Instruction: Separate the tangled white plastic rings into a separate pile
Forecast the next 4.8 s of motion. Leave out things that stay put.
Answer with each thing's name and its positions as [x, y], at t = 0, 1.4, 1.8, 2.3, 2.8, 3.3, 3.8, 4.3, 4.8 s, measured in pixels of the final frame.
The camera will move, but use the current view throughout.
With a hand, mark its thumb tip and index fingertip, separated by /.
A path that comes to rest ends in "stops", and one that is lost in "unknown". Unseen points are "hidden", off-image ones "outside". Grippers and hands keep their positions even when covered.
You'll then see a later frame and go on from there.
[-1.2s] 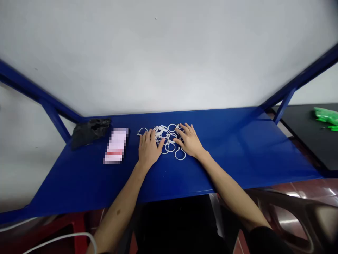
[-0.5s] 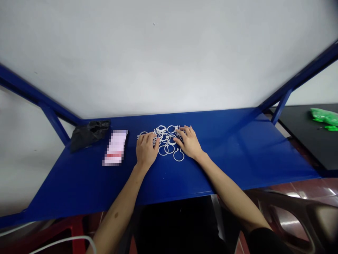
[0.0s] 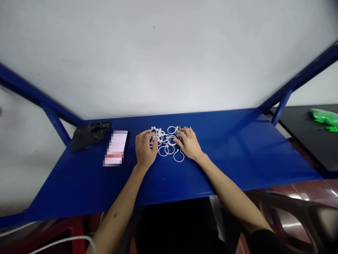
tangled pile of white plastic rings: [165, 141] [169, 140] stops
left hand: [156, 138]/[155, 134] [165, 143]/[160, 137] [166, 145]/[163, 138] [164, 143]/[162, 137] [163, 143]/[160, 138] stops
right hand: [174, 139]/[175, 131] [178, 143]/[178, 128] [182, 134]/[183, 126] [182, 133]/[183, 128] [183, 133]/[184, 129] [184, 133]/[184, 129] [183, 133]/[183, 129] stops

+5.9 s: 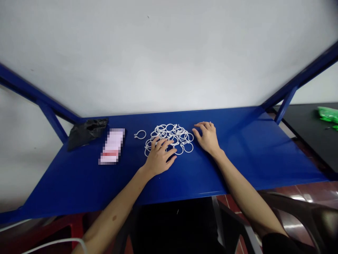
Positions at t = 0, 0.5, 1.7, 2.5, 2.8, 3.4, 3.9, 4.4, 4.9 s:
white plastic ring: hidden [175, 141] [171, 150] [209, 133] stops
white plastic ring: hidden hidden hidden hidden hidden hidden [183, 139] [174, 150] [172, 149]
left hand: [175, 155]/[177, 151] [172, 149]/[175, 149] [167, 146]/[169, 149] [154, 135]/[153, 136] [159, 136]/[157, 132] [174, 151]/[174, 144] [172, 148]/[171, 142] [172, 145]/[172, 146] [171, 144]/[172, 142]
right hand: [194, 130]/[194, 126] [187, 136]/[186, 131] [175, 152]/[172, 154] [190, 138]/[190, 130] [180, 142]/[180, 134] [186, 140]/[180, 139] [187, 137]/[184, 136] [179, 146]/[177, 146] [177, 147]/[176, 146]

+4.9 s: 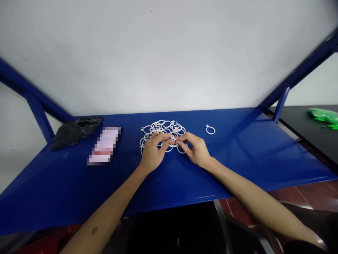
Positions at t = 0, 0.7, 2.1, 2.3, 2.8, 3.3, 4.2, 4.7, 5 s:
white plastic ring: [174, 142] [174, 144] [201, 127] stops
white plastic ring: [182, 148] [182, 148] [184, 150] [181, 144] [175, 145] [173, 149] [172, 150] [182, 139] [204, 131]
left hand: [172, 139]/[172, 138] [172, 142]/[173, 141] [168, 141]/[171, 140] [172, 142]/[172, 142] [172, 141]/[173, 145] [169, 146]/[172, 151] [169, 147]/[174, 149] [171, 144]/[172, 137] [166, 141]/[168, 137]
right hand: [178, 142]/[177, 142] [178, 143]/[174, 144] [184, 145]/[184, 144] [184, 140]/[185, 141] [177, 143]/[176, 144] [178, 148]/[174, 151] [177, 150]/[171, 150] [183, 136]/[178, 138] [204, 122]/[204, 118]

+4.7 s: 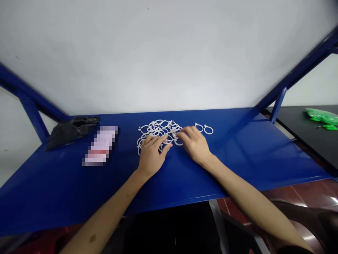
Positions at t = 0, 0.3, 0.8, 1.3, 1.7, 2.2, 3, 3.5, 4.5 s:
white plastic ring: [178, 140] [201, 131] stops
white plastic ring: hidden hidden hidden hidden hidden [169, 140] [170, 146] [171, 147] [199, 129]
left hand: [169, 144]/[169, 137] [164, 141]/[165, 137] [164, 142]/[165, 138] [165, 142]/[166, 139] [167, 144]/[166, 133] [170, 146]/[168, 134] [168, 141]/[169, 142] [168, 143]/[170, 146] [167, 142]/[168, 142]
right hand: [180, 136]/[175, 138] [202, 122]/[202, 118] [179, 141]/[177, 134] [178, 137]/[179, 135] [178, 141]/[178, 139] [175, 143]/[174, 138] [174, 142]/[173, 143] [177, 145]/[170, 146] [178, 139]/[178, 138]

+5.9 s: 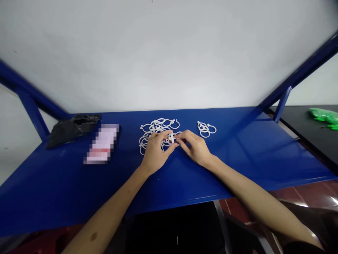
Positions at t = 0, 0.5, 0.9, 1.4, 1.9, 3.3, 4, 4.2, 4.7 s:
white plastic ring: [173, 139] [180, 141] [175, 144] [178, 143] [203, 129] stops
white plastic ring: hidden hidden [180, 136] [180, 136] [180, 136] [184, 139] [183, 139] [178, 141] [174, 145]
left hand: [173, 143]/[172, 132] [164, 136]/[163, 124] [170, 139]/[172, 141] [174, 143]/[174, 142] [167, 140]/[168, 136] [168, 141]/[170, 141] stops
right hand: [180, 140]/[175, 139] [183, 136]/[184, 137] [178, 140]/[177, 141] [180, 140]/[176, 140] [195, 128]/[192, 124] [187, 135]/[186, 135] [186, 135]/[185, 135] [182, 136]/[182, 137] [177, 146]/[174, 147]

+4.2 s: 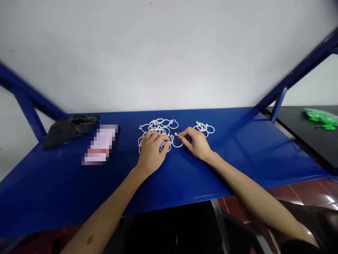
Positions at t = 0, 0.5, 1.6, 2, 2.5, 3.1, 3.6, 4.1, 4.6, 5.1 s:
white plastic ring: [177, 141] [173, 145] [200, 126] [201, 126] [201, 126] [201, 126] [201, 126] hidden hidden hidden
white plastic ring: hidden hidden [168, 140] [168, 140] [180, 144] [173, 142] [174, 147] [201, 127] stops
white plastic ring: hidden hidden hidden hidden hidden hidden hidden [163, 143] [166, 145] [171, 142]
left hand: [169, 141]/[170, 142] [168, 142]/[170, 143] [167, 145]/[168, 143] [166, 143]/[165, 142] [163, 141]/[163, 140] [168, 138]/[169, 138] [169, 143]/[171, 146] [160, 140]/[163, 137] [168, 145]/[167, 147] [174, 145]/[173, 147]
right hand: [181, 136]/[180, 137] [176, 145]/[173, 146] [201, 122]/[201, 117] [173, 146]/[170, 141] [181, 140]/[182, 141] [177, 141]/[177, 136] [177, 146]/[173, 148] [200, 123]/[198, 120] [181, 140]/[178, 135] [176, 141]/[174, 141]

